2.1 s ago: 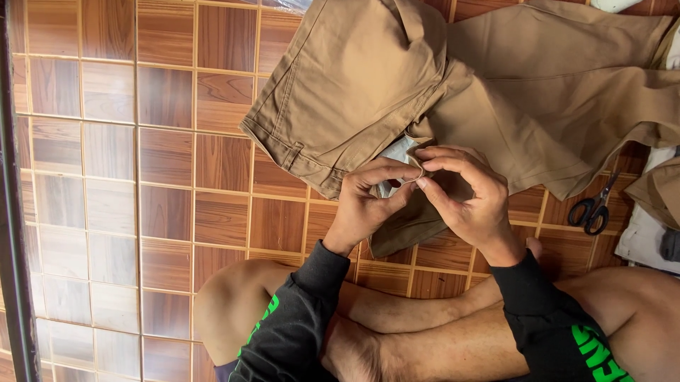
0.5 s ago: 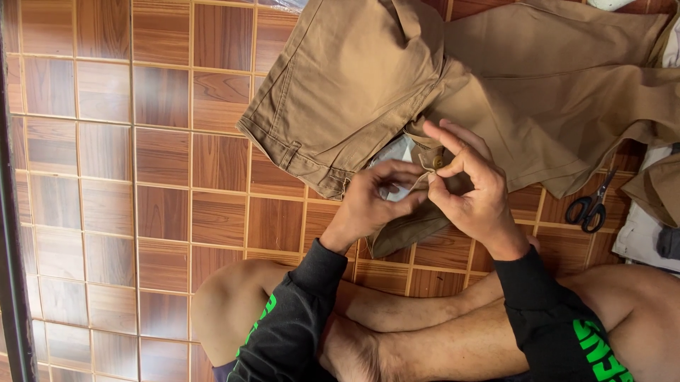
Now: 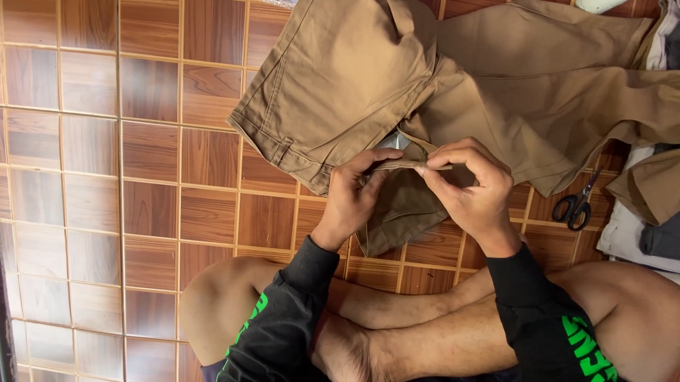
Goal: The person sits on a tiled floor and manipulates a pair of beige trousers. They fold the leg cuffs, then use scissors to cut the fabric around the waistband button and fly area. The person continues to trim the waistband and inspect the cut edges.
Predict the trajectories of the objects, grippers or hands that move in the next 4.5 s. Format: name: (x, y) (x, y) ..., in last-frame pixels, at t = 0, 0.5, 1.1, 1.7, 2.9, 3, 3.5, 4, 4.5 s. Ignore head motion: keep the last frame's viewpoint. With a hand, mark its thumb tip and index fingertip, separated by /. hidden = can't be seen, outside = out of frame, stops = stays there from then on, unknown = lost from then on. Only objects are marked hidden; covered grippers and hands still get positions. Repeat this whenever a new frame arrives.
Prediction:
beige trousers: (455, 101) (452, 101) (455, 102) (453, 102) (454, 102) (454, 102) (455, 102) (456, 104) (461, 138)
black-handled scissors: (580, 199) (580, 199) (580, 199) (580, 199) (580, 199) (580, 199) (580, 199) (580, 199) (592, 214)
left hand: (390, 169)/(402, 154) (396, 167)/(404, 169) (384, 164)/(400, 168) (396, 166)/(403, 175) (398, 167)/(401, 180) (397, 167)/(402, 179) (398, 168)/(402, 179) (398, 169)/(403, 179) (389, 182)/(397, 182)
right hand: (421, 162)/(432, 162) (422, 163)/(422, 168) (411, 176)/(412, 174) (412, 177)/(414, 168) (419, 167)/(413, 164) (418, 172)/(410, 165) (414, 167)/(411, 166) (431, 156)/(423, 153) (574, 214)/(596, 235)

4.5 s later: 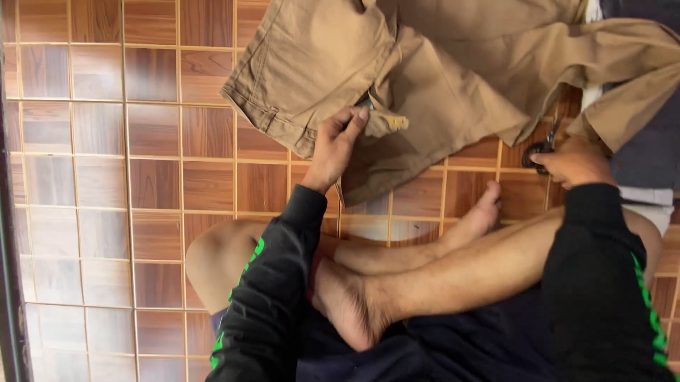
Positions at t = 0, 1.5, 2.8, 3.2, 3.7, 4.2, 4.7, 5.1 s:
beige trousers: (420, 69) (401, 79) (409, 74) stops
black-handled scissors: (547, 144) (425, 155) (424, 139) (422, 142) (421, 138) (417, 140) (411, 142) (425, 117)
left hand: (365, 115)/(373, 119) (361, 138)/(368, 132) (363, 134)/(370, 133) (362, 134)/(370, 135) (362, 134)/(370, 130) (362, 134)/(369, 133) (358, 132)/(368, 131) (354, 132)/(366, 129)
right hand: (538, 157)/(560, 173) (449, 175)/(470, 164) (450, 153)/(468, 145) (447, 155)/(465, 147) (445, 151)/(462, 139) (441, 152)/(457, 136) (436, 151)/(456, 137) (448, 131)/(460, 119)

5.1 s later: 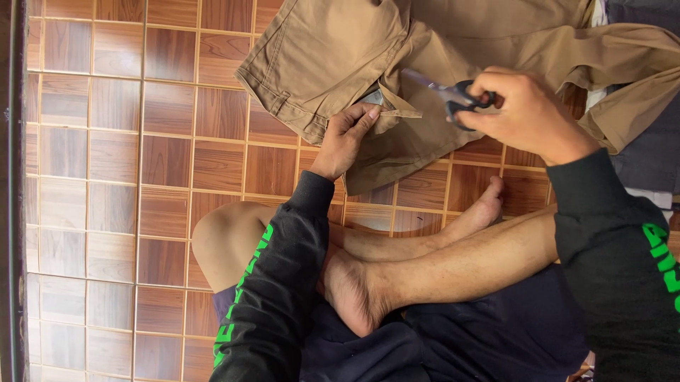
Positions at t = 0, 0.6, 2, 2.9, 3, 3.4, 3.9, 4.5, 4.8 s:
black-handled scissors: (447, 94) (540, 134) (412, 146) (414, 144) (419, 140) (568, 155) (563, 178) (537, 175) (535, 175)
left hand: (376, 114)/(386, 115) (378, 122)/(385, 116) (382, 123)/(387, 114) (382, 121)/(386, 112) (383, 121)/(387, 112) (387, 129)/(390, 113) (378, 125)/(361, 119) (376, 131)/(358, 127) (381, 134)/(369, 117)
right hand: (465, 117)/(477, 104) (549, 161)/(563, 151) (411, 166)/(442, 164) (416, 166)/(438, 165) (419, 162)/(441, 162) (580, 171)/(595, 156) (582, 190)/(591, 180) (550, 197)/(565, 184) (553, 196)/(561, 183)

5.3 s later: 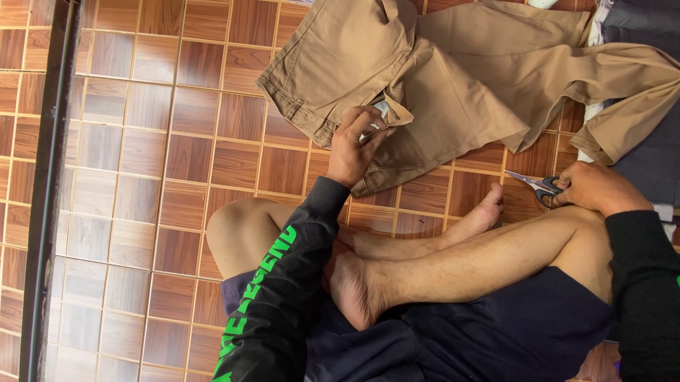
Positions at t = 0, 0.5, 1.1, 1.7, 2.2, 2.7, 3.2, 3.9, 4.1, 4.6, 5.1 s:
black-handled scissors: (539, 186) (539, 187) (530, 184) (530, 186) (531, 185) (459, 102) (459, 121) (448, 135) (448, 138) (447, 142) (445, 143)
left hand: (390, 134)/(381, 129) (393, 138)/(390, 120) (391, 141)/(380, 136) (391, 142)/(391, 137) (394, 141)/(396, 133) (399, 147)/(404, 139) (389, 146)/(396, 154) (390, 126)/(395, 135) (392, 130)/(397, 135) stops
right hand: (559, 206)/(568, 190) (560, 205)/(566, 190) (548, 206)/(555, 187) (546, 206)/(554, 196) (547, 203)/(559, 198) (443, 134)/(466, 120) (424, 142)/(446, 132) (452, 147)/(471, 137) (458, 155)/(474, 136) (458, 159)/(472, 140) (457, 159)/(472, 143)

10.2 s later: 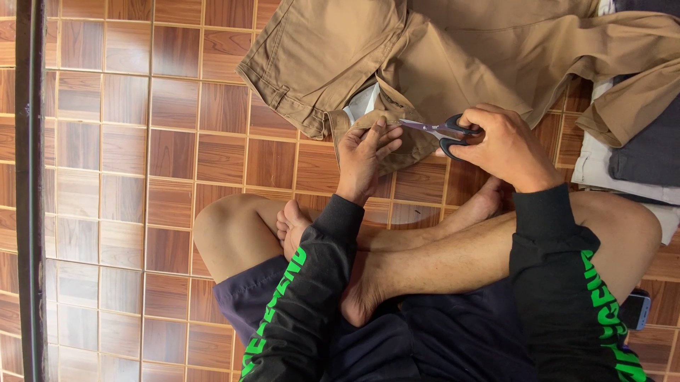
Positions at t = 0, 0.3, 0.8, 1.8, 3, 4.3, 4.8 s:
beige trousers: (427, 57) (427, 58) (426, 57) (426, 58) (443, 81) (476, 70) (468, 64)
black-handled scissors: (438, 131) (438, 131) (443, 126) (439, 130) (545, 161) (549, 175) (549, 175)
left hand: (380, 123)/(385, 123) (380, 120)/(386, 122) (383, 117)/(386, 122) (381, 123)/(386, 123) (382, 141)/(356, 122) (410, 132)/(402, 121) (374, 107)/(378, 118)
right hand: (453, 149)/(465, 130) (450, 149)/(464, 133) (457, 143)/(470, 133) (454, 146)/(467, 132) (545, 178)/(562, 172) (437, 92)/(424, 90) (480, 61)/(471, 75)

